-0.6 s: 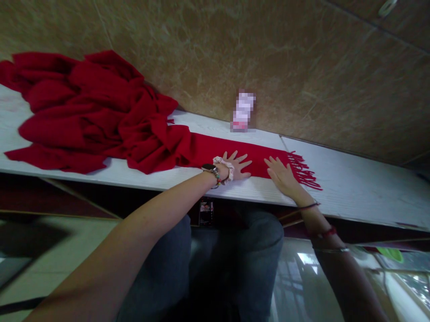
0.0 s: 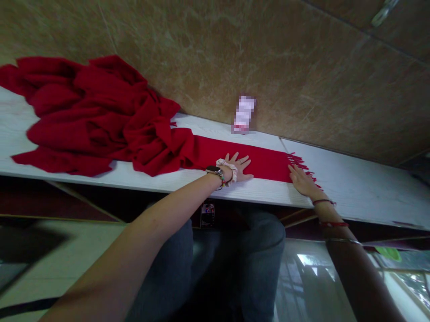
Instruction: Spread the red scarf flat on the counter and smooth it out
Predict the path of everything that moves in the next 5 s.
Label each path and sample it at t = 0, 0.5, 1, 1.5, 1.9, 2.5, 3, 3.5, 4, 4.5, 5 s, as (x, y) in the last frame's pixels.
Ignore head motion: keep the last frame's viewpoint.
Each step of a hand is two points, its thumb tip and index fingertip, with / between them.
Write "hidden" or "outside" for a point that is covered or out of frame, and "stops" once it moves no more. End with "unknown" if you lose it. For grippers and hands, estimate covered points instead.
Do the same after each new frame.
right hand: (290, 174)/(287, 166) (259, 158)/(257, 151) (278, 156)/(280, 148) (278, 157)/(278, 152) (263, 161)/(262, 153) (262, 164)/(260, 156) (263, 164)/(260, 156) (264, 164)/(261, 157) (236, 152)/(234, 145) (277, 153)/(280, 151) (254, 167)/(251, 158)

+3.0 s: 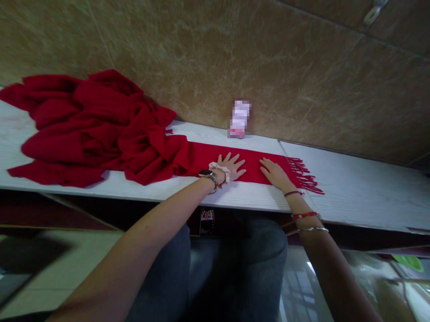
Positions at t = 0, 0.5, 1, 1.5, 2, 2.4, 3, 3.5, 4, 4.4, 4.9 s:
red fringed scarf: (193, 156) (194, 153) (193, 154) (196, 153) (194, 153) (194, 153) (193, 153) (192, 149) (192, 147) (199, 148) (198, 159)
left hand: (246, 171)/(244, 161) (230, 169)/(229, 159) (229, 170)/(223, 156) (230, 169)/(224, 156) unknown
right hand: (261, 168)/(258, 161) (263, 168)/(260, 161) (232, 157)/(231, 150) (276, 157)/(280, 154) (252, 172)/(249, 162) (284, 169)/(284, 162) (241, 167)/(240, 159) (229, 163)/(228, 155) (248, 166)/(246, 158) (260, 166)/(257, 158) (230, 168)/(226, 158)

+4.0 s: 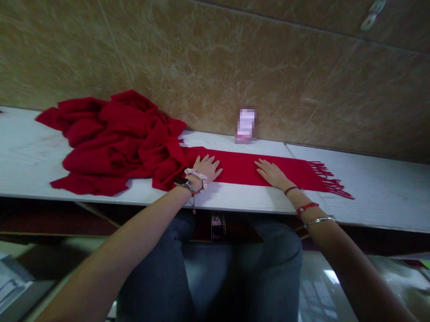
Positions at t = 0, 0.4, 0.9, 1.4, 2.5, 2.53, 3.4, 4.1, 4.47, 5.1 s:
red fringed scarf: (203, 154) (210, 155) (209, 165) (207, 163) (200, 172) (201, 172) (201, 171) (207, 169) (218, 169) (212, 170)
left hand: (221, 169)/(219, 163) (220, 170)/(217, 161) (198, 174)/(192, 151) (166, 163)/(159, 147) (111, 155)/(97, 137) (105, 151)/(92, 134) (173, 176)/(181, 157) (180, 161)/(196, 149) (202, 174)/(213, 171) (195, 179)/(196, 176)
right hand: (257, 170)/(254, 163) (269, 169)/(265, 162) (240, 173)/(235, 163) (242, 174)/(237, 165) (230, 175)/(225, 166) (230, 175)/(225, 166) (232, 173)/(228, 165) (232, 176)/(229, 165) (233, 176)/(230, 165) (235, 175)/(231, 166)

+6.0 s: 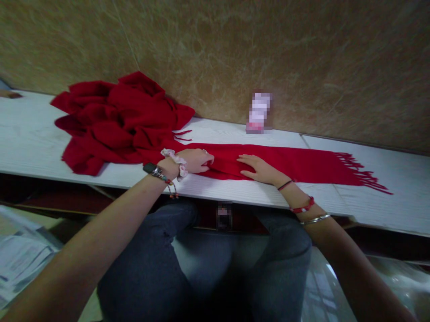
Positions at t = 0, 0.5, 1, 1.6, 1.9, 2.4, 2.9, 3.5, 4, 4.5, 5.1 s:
red fringed scarf: (222, 159) (222, 159) (222, 159) (225, 158) (223, 157) (223, 153) (229, 154) (228, 154) stops
left hand: (204, 169)/(206, 166) (208, 169)/(211, 168) (198, 175)/(204, 172) (212, 175)/(216, 174) (217, 176)/(219, 159) (225, 177)/(230, 163) (228, 169)/(231, 159) (226, 180)/(230, 168) (223, 174)/(229, 174) (224, 172)/(227, 172) (223, 174)/(228, 177)

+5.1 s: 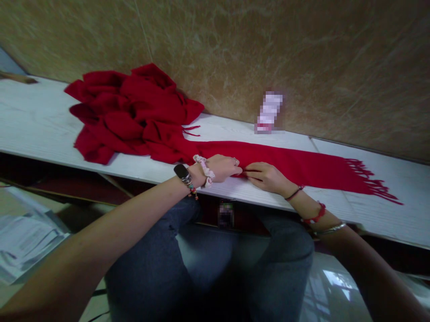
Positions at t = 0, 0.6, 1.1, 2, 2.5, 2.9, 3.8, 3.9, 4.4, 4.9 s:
red fringed scarf: (234, 151) (234, 151) (234, 151) (234, 151) (235, 152) (237, 156) (237, 157) (236, 157) (237, 158) (242, 156)
left hand: (230, 172)/(234, 175) (226, 172)/(234, 177) (229, 174)/(234, 175) (234, 179)/(235, 179) (235, 175)/(241, 166) (234, 177)/(234, 160) (227, 177)/(229, 158) (226, 175)/(228, 158) (229, 177)/(230, 158) (244, 168)/(239, 151)
right hand: (249, 178)/(243, 178) (249, 178)/(244, 179) (249, 177)/(246, 178) (250, 181)/(245, 181) (253, 182)/(247, 181) (251, 160)/(247, 154) (270, 163)/(268, 153) (245, 165)/(244, 153) (295, 170)/(291, 160) (294, 159)/(291, 151)

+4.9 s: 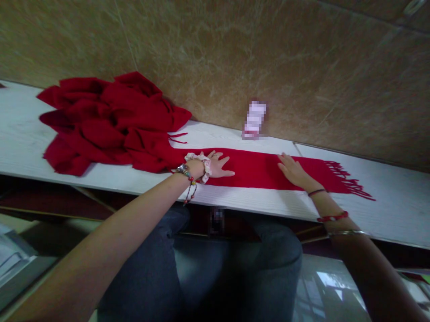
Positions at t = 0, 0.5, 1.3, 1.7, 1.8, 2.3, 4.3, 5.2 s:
red fringed scarf: (230, 163) (231, 162) (223, 155) (218, 155) (219, 154) (218, 154) (224, 167) (224, 165)
left hand: (231, 175)/(227, 158) (238, 173)/(231, 157) (256, 169)/(252, 158) (255, 170)/(251, 158) (256, 171)/(251, 158) (250, 168)/(245, 157) (218, 159)/(212, 150) (217, 156)/(207, 147)
right hand: (279, 165)/(277, 157) (280, 164)/(277, 157) (283, 164)/(279, 156) (327, 167)/(326, 163) (328, 165)/(327, 161) (263, 168)/(259, 159) (245, 160)/(244, 153) (242, 164)/(241, 155)

